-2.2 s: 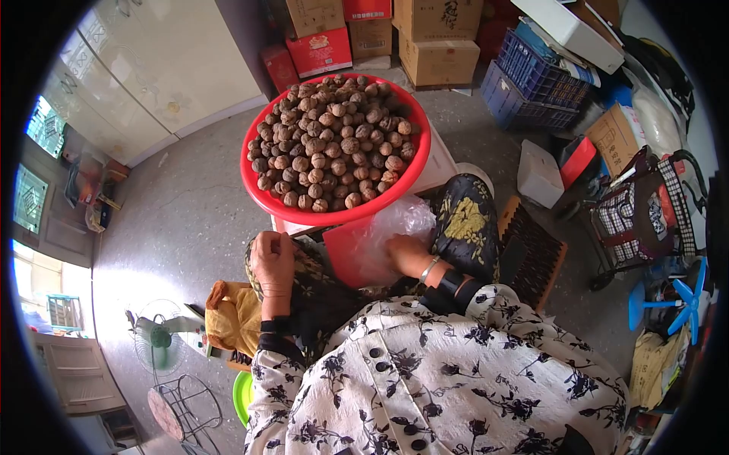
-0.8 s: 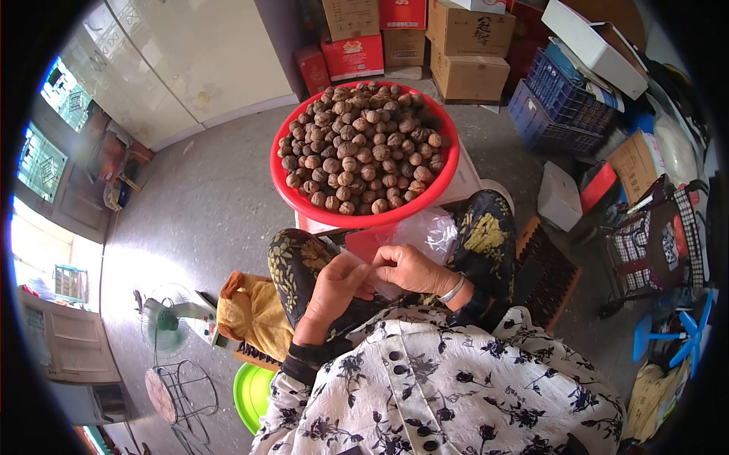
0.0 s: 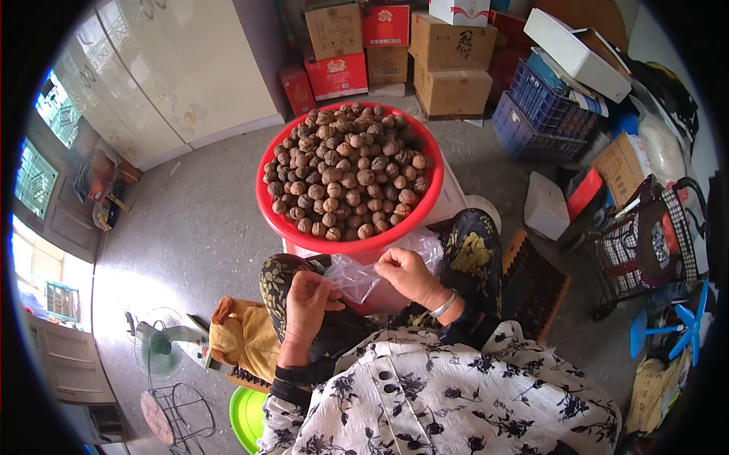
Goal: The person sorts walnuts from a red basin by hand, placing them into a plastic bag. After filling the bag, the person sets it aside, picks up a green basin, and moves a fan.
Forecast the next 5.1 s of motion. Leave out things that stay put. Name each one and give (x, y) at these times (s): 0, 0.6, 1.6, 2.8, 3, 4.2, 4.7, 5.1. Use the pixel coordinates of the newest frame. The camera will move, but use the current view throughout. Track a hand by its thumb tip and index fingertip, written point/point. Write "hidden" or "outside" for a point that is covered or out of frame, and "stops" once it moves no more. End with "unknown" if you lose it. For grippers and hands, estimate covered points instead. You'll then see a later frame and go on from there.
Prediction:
small clear plastic bag: (352, 278) (338, 271) (337, 271) (325, 275) (325, 274) (328, 274) stops
left hand: (328, 282)/(325, 280) (318, 269)/(318, 266) (318, 263)/(319, 263) (310, 268)/(310, 267) (312, 267)/(312, 266) (315, 266)/(315, 264) stops
right hand: (377, 267)/(381, 269) (361, 234)/(371, 228) (357, 227)/(347, 221) (329, 237)/(347, 234) (325, 237)/(345, 231) (338, 239)/(327, 230) (336, 235)/(332, 225) (336, 237)/(334, 226)

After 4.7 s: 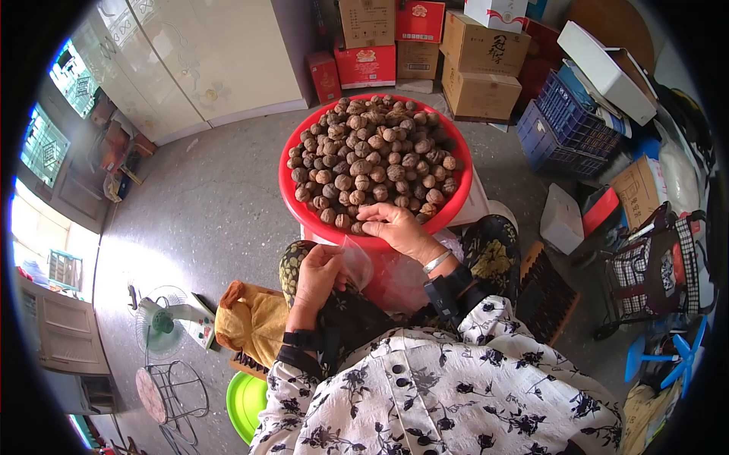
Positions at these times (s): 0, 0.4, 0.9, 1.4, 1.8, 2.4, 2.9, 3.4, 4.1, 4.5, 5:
brown walnut: hidden (360, 226) (358, 225) (369, 214) (359, 226) (353, 267) hidden hidden hidden hidden hidden
brown walnut: hidden hidden hidden hidden hidden hidden hidden (391, 184) (387, 194) (386, 198) (354, 243)
right hand: (363, 228)/(359, 218) (361, 230)/(360, 219) (361, 228)/(362, 219) (374, 222)/(363, 208) (368, 230)/(357, 215) (360, 249)/(350, 232) (399, 200)/(403, 168) (389, 203)/(398, 179) (384, 207)/(391, 187) (382, 209)/(389, 194) (362, 252)/(359, 230)

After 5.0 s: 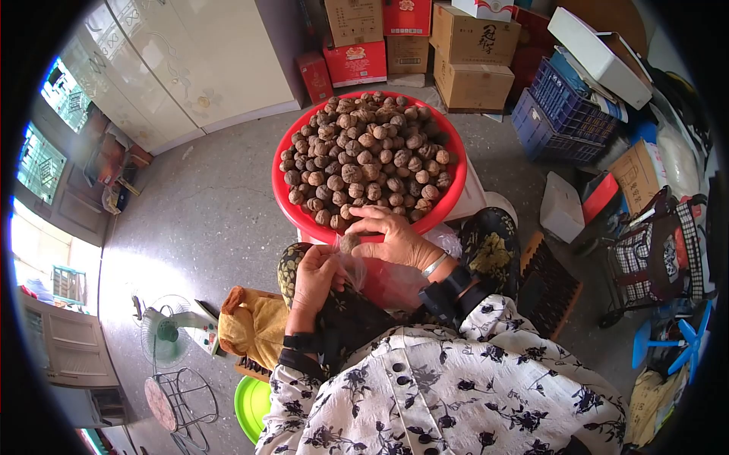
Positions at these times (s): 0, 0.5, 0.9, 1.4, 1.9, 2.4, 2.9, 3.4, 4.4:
brown walnut: hidden hidden hidden hidden hidden (375, 191) (372, 199) (372, 199) (350, 269)
right hand: (356, 252)/(352, 231) (356, 256)/(352, 236) (364, 228)/(365, 209) (359, 212)/(367, 172) (351, 200)/(358, 176) (365, 202)/(376, 181) (369, 207)/(373, 189) (367, 211)/(372, 190) (352, 261)/(345, 239)

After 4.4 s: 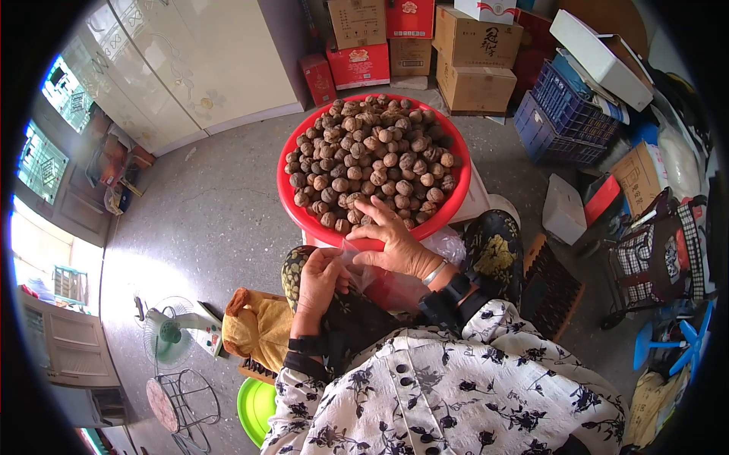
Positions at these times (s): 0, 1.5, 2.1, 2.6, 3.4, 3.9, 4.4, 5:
brown walnut: hidden (376, 212) (368, 216) (353, 261) hidden hidden hidden hidden
brown walnut: hidden hidden hidden hidden hidden (365, 208) (364, 213) (356, 241)
right hand: (358, 263)/(351, 241) (375, 222)/(369, 204) (372, 228)/(370, 209) (360, 262)/(350, 241) (367, 220)/(358, 193) (363, 218)/(366, 199) (359, 220)/(367, 205) (357, 252)/(356, 235)

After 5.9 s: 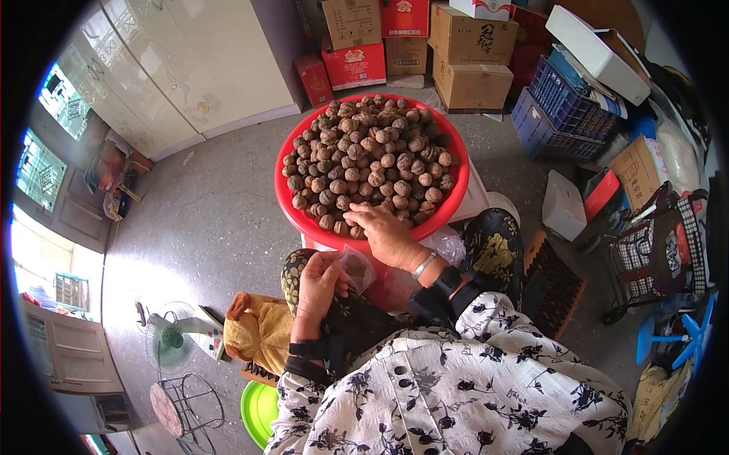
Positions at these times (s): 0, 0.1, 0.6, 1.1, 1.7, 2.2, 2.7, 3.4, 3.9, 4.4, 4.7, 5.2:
light brown walnut: hidden hidden (358, 219) (362, 221) (369, 213) (356, 238) (354, 266) hidden hidden hidden hidden hidden
brown walnut: hidden hidden hidden hidden hidden hidden hidden (357, 231) (362, 227) (356, 235) (353, 252) hidden
right hand: (368, 229)/(349, 216) (369, 230)/(349, 216) (364, 228)/(357, 214) (362, 226)/(356, 214) (365, 225)/(360, 208) (358, 245)/(358, 232) (361, 233)/(360, 226) (358, 234)/(352, 226) (354, 236)/(354, 225) (355, 245)/(353, 234) (358, 261)/(351, 248) (370, 222)/(364, 209)

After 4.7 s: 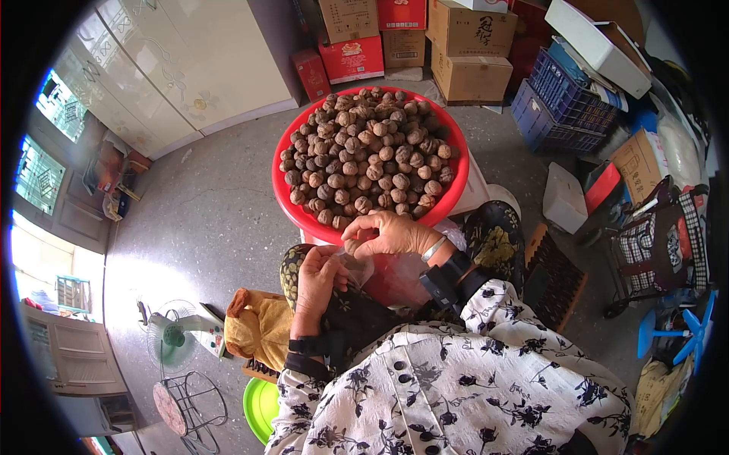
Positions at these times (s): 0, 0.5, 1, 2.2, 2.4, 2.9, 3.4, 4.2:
light brown walnut: (363, 205) (364, 204) (362, 209) (353, 241) (356, 264) hidden hidden hidden
right hand: (357, 255)/(350, 242) (369, 215)/(362, 202) (365, 220)/(361, 203) (358, 251)/(352, 236) (356, 251)/(352, 236) (371, 214)/(369, 210) (373, 214)/(374, 204) (379, 156)/(397, 121)

